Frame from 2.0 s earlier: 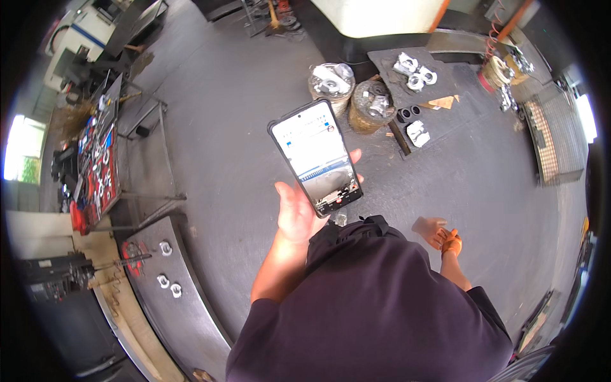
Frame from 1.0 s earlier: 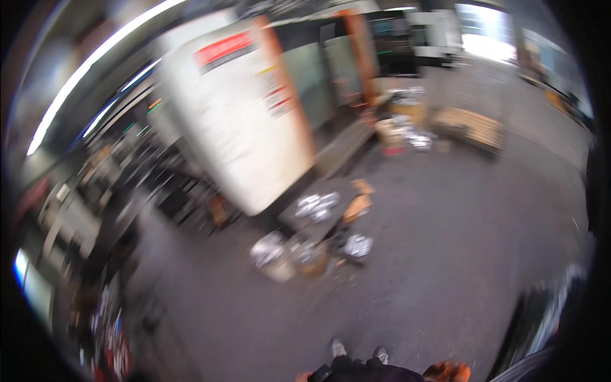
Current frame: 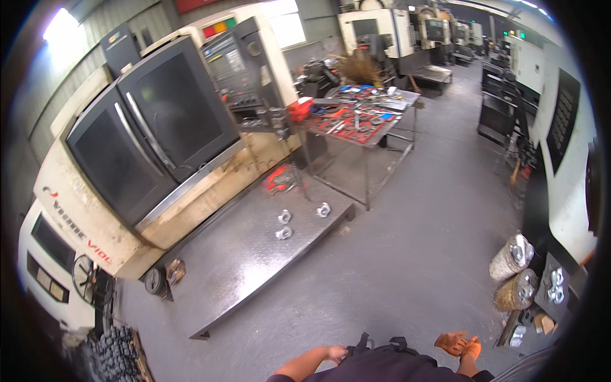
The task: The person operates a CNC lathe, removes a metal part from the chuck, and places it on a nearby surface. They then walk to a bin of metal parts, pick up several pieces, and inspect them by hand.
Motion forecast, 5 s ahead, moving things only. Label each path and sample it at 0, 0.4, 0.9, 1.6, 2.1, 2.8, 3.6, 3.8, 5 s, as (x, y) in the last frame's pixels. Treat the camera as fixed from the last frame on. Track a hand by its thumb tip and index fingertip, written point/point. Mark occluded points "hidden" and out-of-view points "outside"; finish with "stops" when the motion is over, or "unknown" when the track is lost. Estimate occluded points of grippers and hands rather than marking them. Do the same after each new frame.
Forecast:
dark sliding machine door with steel handle: (181, 107) (181, 107) (181, 107) (181, 107) (181, 107) (181, 107) hidden hidden (160, 116)
left hand: (349, 354)/(351, 356) (335, 312)/(341, 317) (310, 273)/(312, 267) (237, 255)/(232, 248) (203, 242)/(205, 245) (150, 238)/(153, 239) (139, 247)/(141, 258) (132, 246)/(133, 255) (150, 157)/(151, 159)
right hand: (474, 334)/(467, 342) (414, 267)/(412, 273) (348, 233)/(348, 241) (226, 250)/(238, 258) (208, 250)/(214, 252) (158, 234)/(164, 236) (128, 235)/(132, 230) (129, 230)/(133, 224) (157, 147)/(161, 146)

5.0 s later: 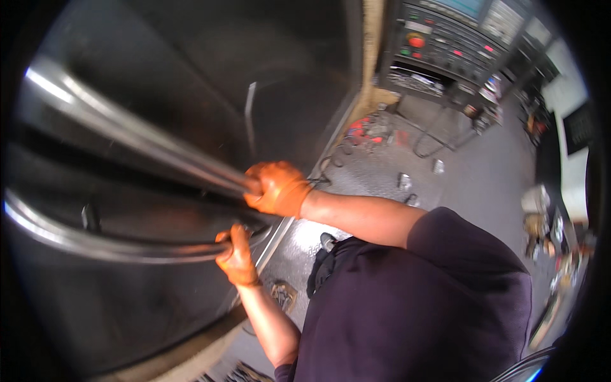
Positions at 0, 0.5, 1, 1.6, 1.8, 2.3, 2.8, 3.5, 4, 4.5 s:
dark sliding machine door with steel handle: (119, 286) (130, 265) (120, 324) (166, 287) stops
dark sliding machine door with steel handle: (224, 81) (229, 68) (313, 58) (315, 40) stops
steel wrench: hidden hidden hidden hidden hidden hidden hidden (246, 122) (229, 111) (223, 112)
left hand: (239, 229)/(244, 234) (230, 245)/(233, 250) (212, 292)/(216, 295) (184, 340)/(189, 340) (228, 296)/(228, 301) (294, 281)/(287, 285) (294, 264)/(286, 261) (237, 140)/(251, 138) (223, 119)/(225, 118) (217, 125)/(219, 124)
right hand: (248, 191)/(252, 178) (259, 165)/(277, 157) (321, 78)/(336, 78) (377, 106)/(385, 99) (404, 88)/(411, 86) (417, 83)/(421, 79) (420, 85)/(412, 76) (269, 95)/(263, 107) (257, 86)/(256, 91) (244, 91)/(245, 96)

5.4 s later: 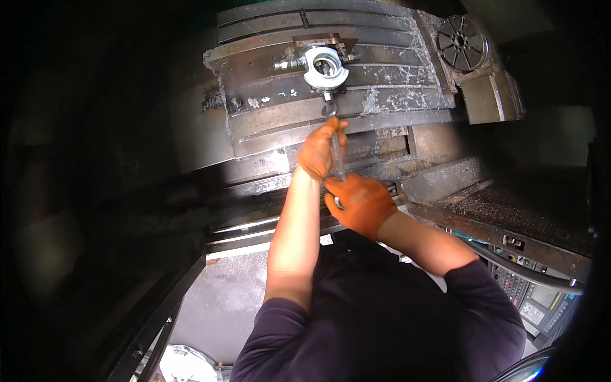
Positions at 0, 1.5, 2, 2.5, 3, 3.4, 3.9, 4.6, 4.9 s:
steel wrench: (335, 155) (348, 84) stops
steel clamping nut: (327, 96) (326, 97) (326, 97) (326, 97) (326, 98) (326, 97) (329, 101) (343, 112) (345, 114)
left hand: (334, 120)/(347, 127) (277, 61)/(281, 70) (274, 58)/(281, 71) (274, 56)/(279, 74) (267, 58)/(281, 74) (300, 93)/(319, 93) (298, 92)/(323, 87) (308, 104)/(306, 93) (317, 82)/(318, 77)
right hand: (332, 199)/(333, 184) (343, 96)/(330, 99) (341, 94)/(323, 100) (358, 97)/(341, 96) (348, 99)/(332, 100) (347, 100)/(337, 96) (347, 102)/(338, 97) (333, 117)/(337, 113) (333, 111)/(339, 109)

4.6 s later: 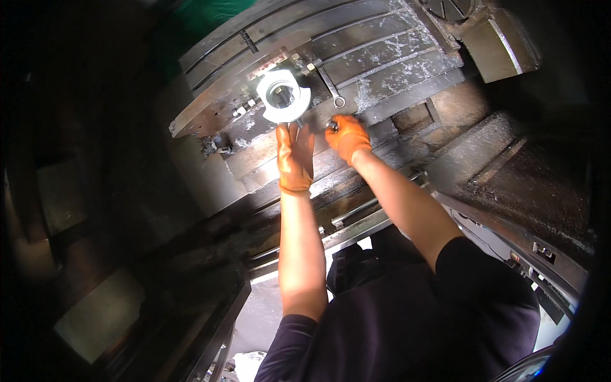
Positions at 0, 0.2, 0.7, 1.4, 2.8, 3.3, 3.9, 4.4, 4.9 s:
silver flanged metal part: (283, 95) (287, 93) (304, 127) (349, 243) (379, 246) (360, 248) (289, 226) (241, 217) (216, 199)
steel clamping nut: (332, 125) (334, 123) (337, 118) (342, 111) stops
teal air blow gun with long nozzle: hidden hidden hidden (510, 254) (503, 217) (504, 281) (410, 316) (391, 302) (368, 288)
left hand: (286, 138)/(286, 117) (286, 110)/(290, 98) (304, 136)/(306, 123) (333, 247)/(348, 221) (345, 229)/(371, 219) (322, 231)/(354, 215) (267, 215)/(278, 202) (218, 215)/(231, 193) (197, 200)/(209, 181)
right hand: (328, 129)/(332, 121) (330, 116)/(336, 112) (369, 164)/(373, 152) (514, 264)/(511, 259) (485, 217)/(487, 215) (488, 275)/(489, 271) (404, 322)/(409, 314) (392, 311)/(394, 306) (370, 299)/(375, 291)

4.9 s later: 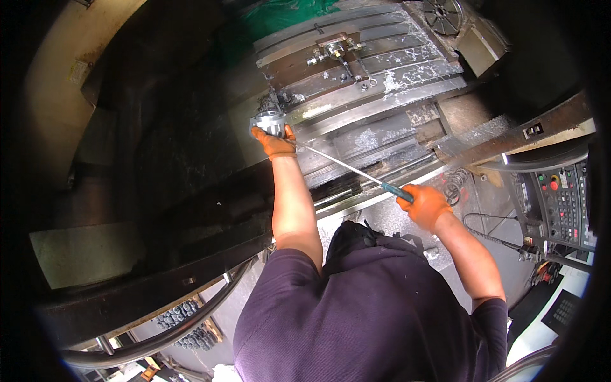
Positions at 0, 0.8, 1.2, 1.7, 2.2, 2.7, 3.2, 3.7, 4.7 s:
silver flanged metal part: (269, 123) (265, 135) (265, 131) (264, 131) (323, 129) (474, 230) (491, 278) (416, 270) hidden
teal air blow gun with long nozzle: (397, 192) (386, 177) (388, 177) (395, 182) (428, 214) (461, 266) (441, 271) (428, 258) (401, 240)
left hand: (251, 124)/(263, 116) (261, 132)/(260, 132) (278, 136)/(253, 125) (276, 137)/(251, 124) (307, 123)/(313, 118) (456, 203)/(468, 186) (488, 269)/(483, 257) (431, 265)/(431, 256) (404, 238)/(404, 234)
right hand: (402, 200)/(404, 197) (389, 181)/(395, 179) (394, 183)/(398, 180) (399, 191)/(403, 191) (426, 226)/(427, 225) (458, 268)/(462, 260) (441, 280)/(447, 266) (405, 275)/(406, 272) (421, 260)/(423, 266)

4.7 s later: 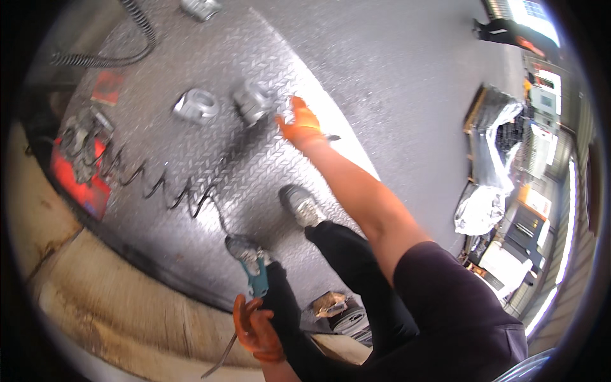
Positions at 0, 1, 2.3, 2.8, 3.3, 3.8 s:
silver flanged metal part: (253, 101) (365, 255) hidden hidden hidden hidden
right hand: (277, 121)/(290, 104) (390, 256)/(388, 242) unknown

